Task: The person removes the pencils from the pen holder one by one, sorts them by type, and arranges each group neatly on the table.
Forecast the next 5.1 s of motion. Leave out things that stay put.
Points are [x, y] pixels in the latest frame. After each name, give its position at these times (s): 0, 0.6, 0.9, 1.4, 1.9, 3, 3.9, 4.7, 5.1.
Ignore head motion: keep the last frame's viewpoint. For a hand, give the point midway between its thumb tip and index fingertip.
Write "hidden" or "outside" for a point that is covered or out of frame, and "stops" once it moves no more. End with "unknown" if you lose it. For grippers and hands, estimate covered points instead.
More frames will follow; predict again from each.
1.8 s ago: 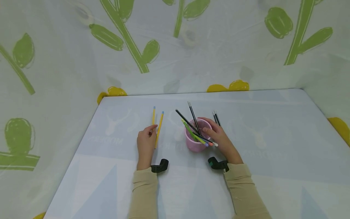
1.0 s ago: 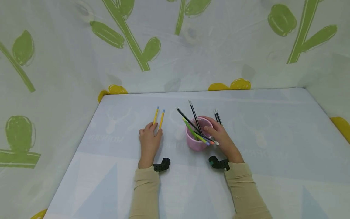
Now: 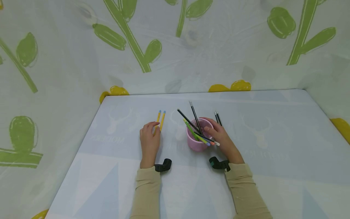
black pencil with white eraser: [196, 119] [196, 119] [196, 119] [196, 119] [196, 119] [196, 119] [210, 117] [216, 116] [221, 116]
left hand: [157, 126] [168, 123] [177, 124] [186, 128] [195, 129] [198, 130] stops
right hand: [202, 123] [202, 123] [202, 123] [202, 123] [203, 124] [199, 126] [205, 121] [212, 119] [218, 116]

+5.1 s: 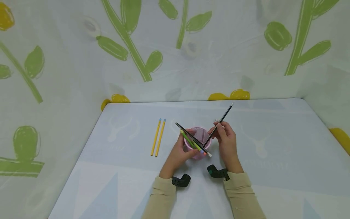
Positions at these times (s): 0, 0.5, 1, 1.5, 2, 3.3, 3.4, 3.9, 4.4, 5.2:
black pencil with white eraser: [218, 125] [228, 124] [233, 127] [228, 133] [229, 135] [224, 139] stops
left hand: [195, 141] [195, 140] [195, 140] [195, 140] [195, 140] [195, 140] [195, 140] [195, 139] [193, 139] [186, 134]
right hand: [216, 125] [227, 122] [231, 126] [227, 129] [229, 130] [228, 128] [229, 127] [223, 124] [204, 130] [199, 132]

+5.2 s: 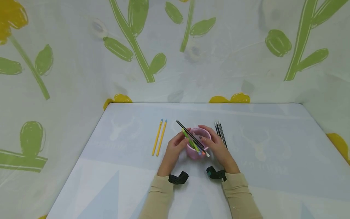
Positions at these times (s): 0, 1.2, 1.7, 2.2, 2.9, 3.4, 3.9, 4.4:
green pencil: [189, 139] [182, 136] [165, 137] [161, 141] [171, 138] [169, 136] [164, 135] [164, 136]
left hand: [188, 135] [175, 131] [154, 128] [151, 128] [170, 129] [172, 133] [166, 133] [168, 134]

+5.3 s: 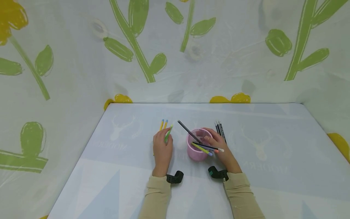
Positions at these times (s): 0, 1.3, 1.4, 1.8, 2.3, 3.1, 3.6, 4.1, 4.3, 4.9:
left hand: [169, 132] [186, 139] [187, 141] [192, 144] stops

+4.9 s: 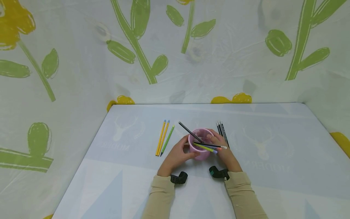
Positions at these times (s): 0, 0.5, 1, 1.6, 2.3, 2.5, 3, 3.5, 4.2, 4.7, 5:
pink pen holder: [201, 144] [201, 144] [201, 143] [201, 142] [200, 141] [200, 141] [193, 136] stops
black pencil with white eraser: [211, 145] [211, 145] [211, 145] [211, 145] [211, 145] [211, 145] [203, 135] [205, 133] [234, 129] [239, 135] [237, 135]
left hand: [196, 144] [197, 145] [200, 145] [200, 144] [199, 143] [198, 142] [193, 137] stops
right hand: [204, 133] [204, 133] [204, 133] [204, 132] [205, 131] [205, 130] [203, 133] [203, 133] [239, 122] [239, 124] [236, 126]

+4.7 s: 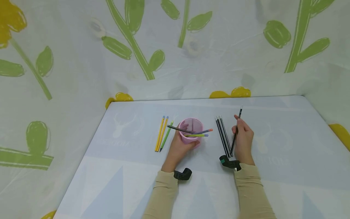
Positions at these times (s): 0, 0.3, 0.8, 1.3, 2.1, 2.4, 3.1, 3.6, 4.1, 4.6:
black pencil with white eraser: [236, 130] [235, 129] [231, 135] [228, 135] stops
right hand: [237, 119] [234, 121] [229, 125] [229, 127] [222, 124] [221, 124] [222, 124] [221, 124] [213, 123] [199, 129]

